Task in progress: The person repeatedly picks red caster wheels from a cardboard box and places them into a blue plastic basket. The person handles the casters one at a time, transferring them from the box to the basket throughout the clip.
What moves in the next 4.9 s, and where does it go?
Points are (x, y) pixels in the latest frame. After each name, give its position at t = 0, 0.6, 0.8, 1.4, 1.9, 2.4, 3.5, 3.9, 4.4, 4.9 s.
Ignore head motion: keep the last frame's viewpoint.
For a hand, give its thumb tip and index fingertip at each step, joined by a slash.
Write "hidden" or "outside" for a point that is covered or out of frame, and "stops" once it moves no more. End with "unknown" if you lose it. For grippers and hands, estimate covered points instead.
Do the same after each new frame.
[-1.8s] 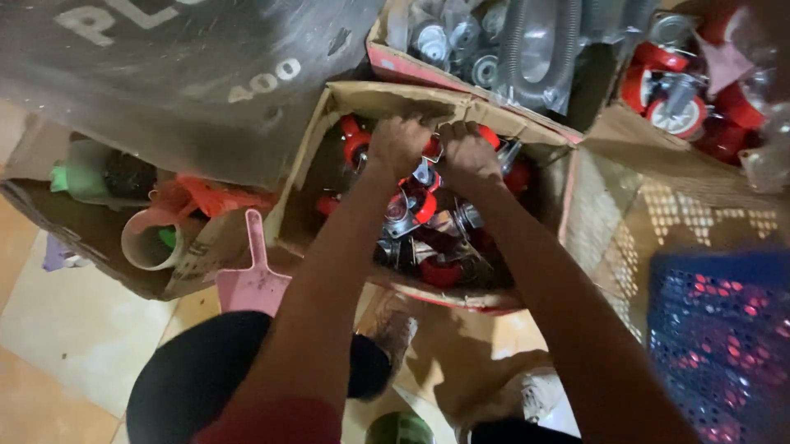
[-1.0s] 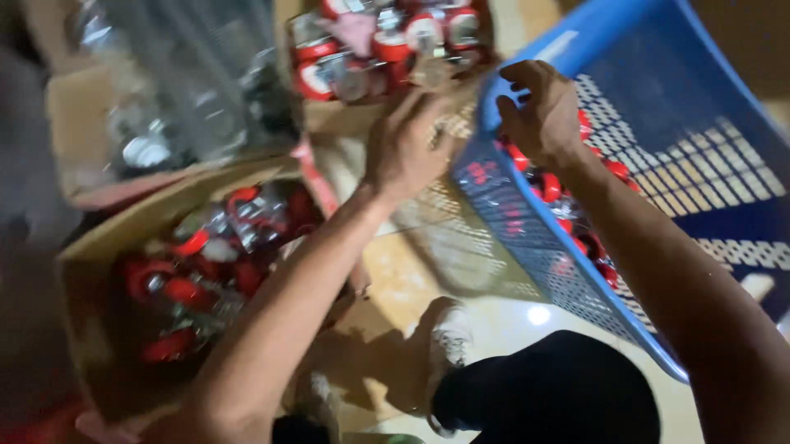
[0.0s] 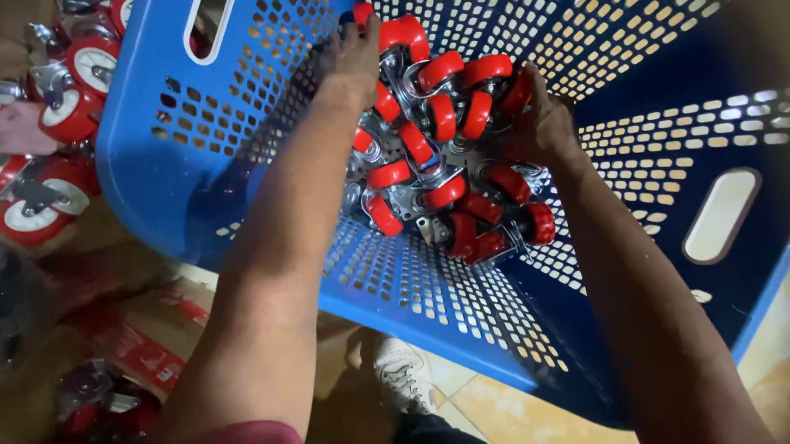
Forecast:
red caster wheels with metal brackets: (402, 37) (379, 77) (254, 106) outside hidden hidden hidden hidden hidden hidden
red caster wheels with metal brackets: hidden hidden hidden hidden hidden hidden (376, 156) (348, 161) outside outside
left hand: (355, 92)/(375, 14) (338, 131)/(336, 79) (130, 200)/(108, 144) outside outside (247, 224)/(249, 181) (350, 167)/(350, 159) (341, 203)/(342, 150) outside outside
right hand: (509, 128)/(526, 69) (355, 144)/(339, 76) (178, 225)/(95, 151) outside outside (285, 173)/(274, 151) (382, 194)/(366, 153) (353, 222)/(347, 185) outside outside

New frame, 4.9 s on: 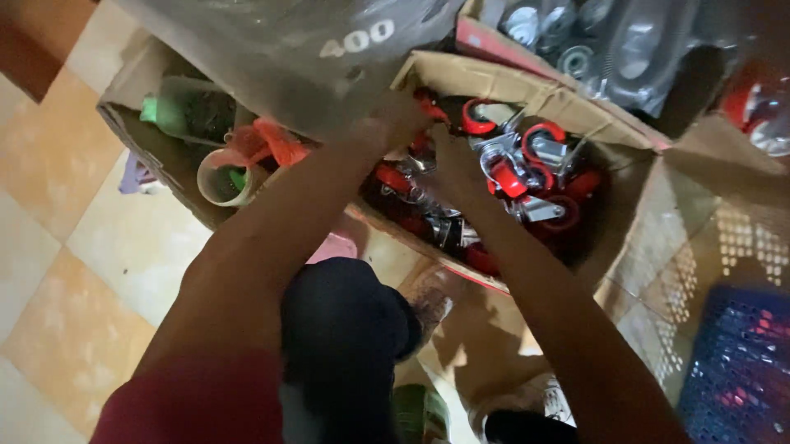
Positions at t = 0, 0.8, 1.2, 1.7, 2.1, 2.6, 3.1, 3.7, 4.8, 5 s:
red caster wheels with metal brackets: hidden hidden hidden outside outside outside (779, 203) (505, 147) hidden hidden
left hand: (413, 139)/(405, 132) (789, 243)/outside outside outside outside outside (710, 204)/(771, 161) (487, 120)/(491, 117) outside outside
right hand: (414, 180)/(432, 141) outside outside outside outside outside outside (543, 188)/(538, 179) outside outside

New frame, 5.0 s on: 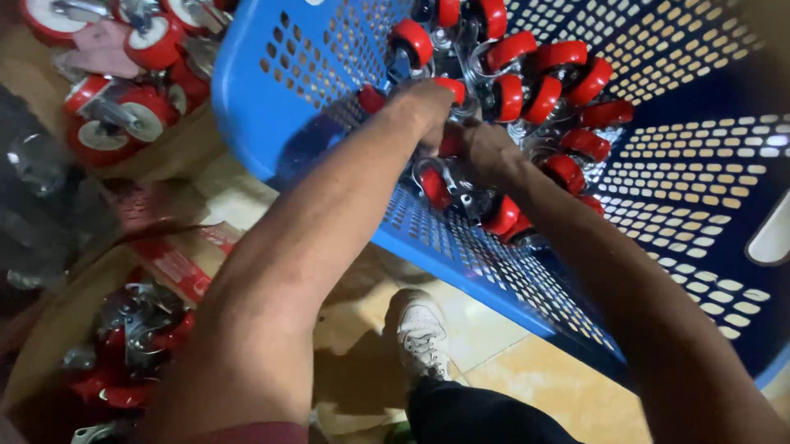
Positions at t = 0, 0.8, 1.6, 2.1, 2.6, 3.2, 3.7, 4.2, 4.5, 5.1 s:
red caster wheels with metal brackets: (449, 139) outside (76, 377) hidden hidden hidden hidden hidden hidden hidden
red caster wheels with metal brackets: hidden hidden hidden hidden (515, 180) (448, 170) (58, 439) (88, 386) hidden hidden
left hand: (428, 157)/(429, 120) (69, 297)/outside (78, 360)/(66, 336) (381, 218)/(399, 167) (493, 177)/(495, 166) (396, 210)/(394, 161) outside/(59, 423) (206, 386)/(208, 376) (55, 379)/(53, 386) (501, 181)/(525, 142)
right hand: (468, 153)/(467, 147) outside (75, 428)/(43, 411) (399, 209)/(380, 167) (505, 183)/(515, 181) (440, 216)/(430, 168) outside/(13, 421) (94, 390)/(93, 380) (71, 348)/(44, 322) (547, 194)/(560, 140)

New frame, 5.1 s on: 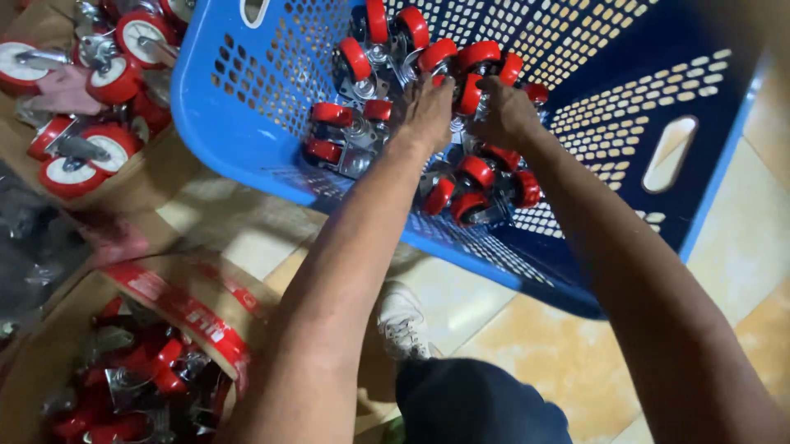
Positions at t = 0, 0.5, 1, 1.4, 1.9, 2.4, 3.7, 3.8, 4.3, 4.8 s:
red caster wheels with metal brackets: (470, 95) (456, 94) (465, 96) (169, 168) outside hidden hidden hidden hidden hidden
red caster wheels with metal brackets: hidden hidden hidden hidden hidden hidden (413, 135) (425, 133) (167, 195) outside
left hand: (437, 127)/(451, 89) (435, 130)/(432, 93) (443, 142)/(430, 73) (158, 199)/(59, 155) outside (5, 417)/outside (391, 151)/(386, 125) (399, 167)/(387, 117) (152, 217)/(77, 145) outside
right hand: (478, 132)/(480, 83) (459, 115)/(469, 63) (482, 97)/(468, 74) (222, 209)/(130, 132) (31, 434)/(29, 434) (12, 294)/(6, 298) (403, 151)/(420, 107) (413, 144)/(428, 110) (229, 256)/(128, 166) outside

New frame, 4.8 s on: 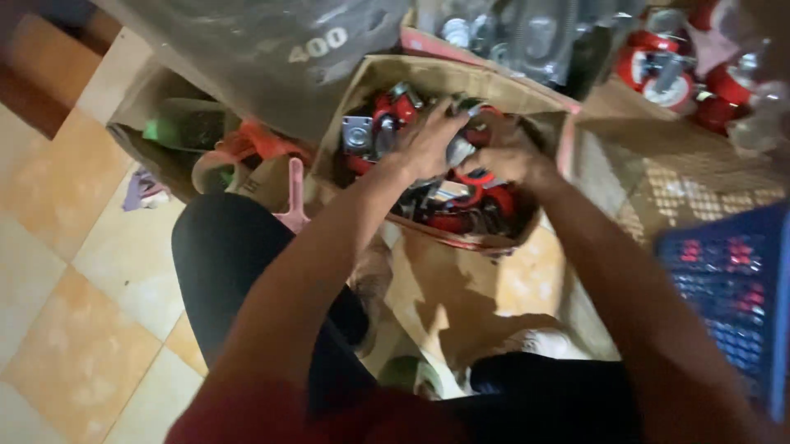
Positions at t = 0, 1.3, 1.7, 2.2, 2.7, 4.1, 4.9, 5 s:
red caster wheels with metal brackets: hidden hidden hidden hidden hidden (769, 413) (736, 390) (757, 396)
left hand: (452, 163)/(469, 120) outside outside outside outside outside (717, 370)/(723, 364) (733, 372)/(743, 367)
right hand: (458, 168)/(465, 121) outside outside outside outside outside (729, 400)/(735, 393) (740, 406)/(771, 387)

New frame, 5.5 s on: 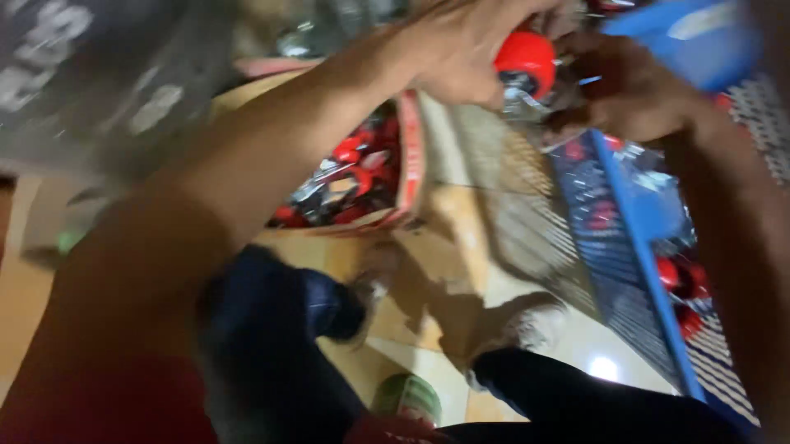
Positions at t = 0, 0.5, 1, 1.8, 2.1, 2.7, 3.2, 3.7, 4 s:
red caster wheels with metal brackets: (528, 72) (290, 201) hidden hidden hidden hidden hidden hidden hidden
red caster wheels with metal brackets: hidden hidden hidden (773, 185) (757, 178) outside (325, 114) (347, 149) hidden
left hand: (492, 99)/(531, 46) (280, 220)/(290, 180) (392, 134)/(410, 127) (736, 179)/(768, 165) (740, 176)/(739, 171) (787, 106)/outside (307, 143)/(309, 100) (337, 163)/(343, 167) (372, 114)/(385, 84)
right hand: (559, 145)/(542, 64) (316, 197)/(300, 180) (459, 136)/(452, 125) (756, 206)/outside (740, 187)/(764, 168) outside (361, 151)/(339, 97) (363, 159)/(367, 152) (440, 120)/(439, 108)

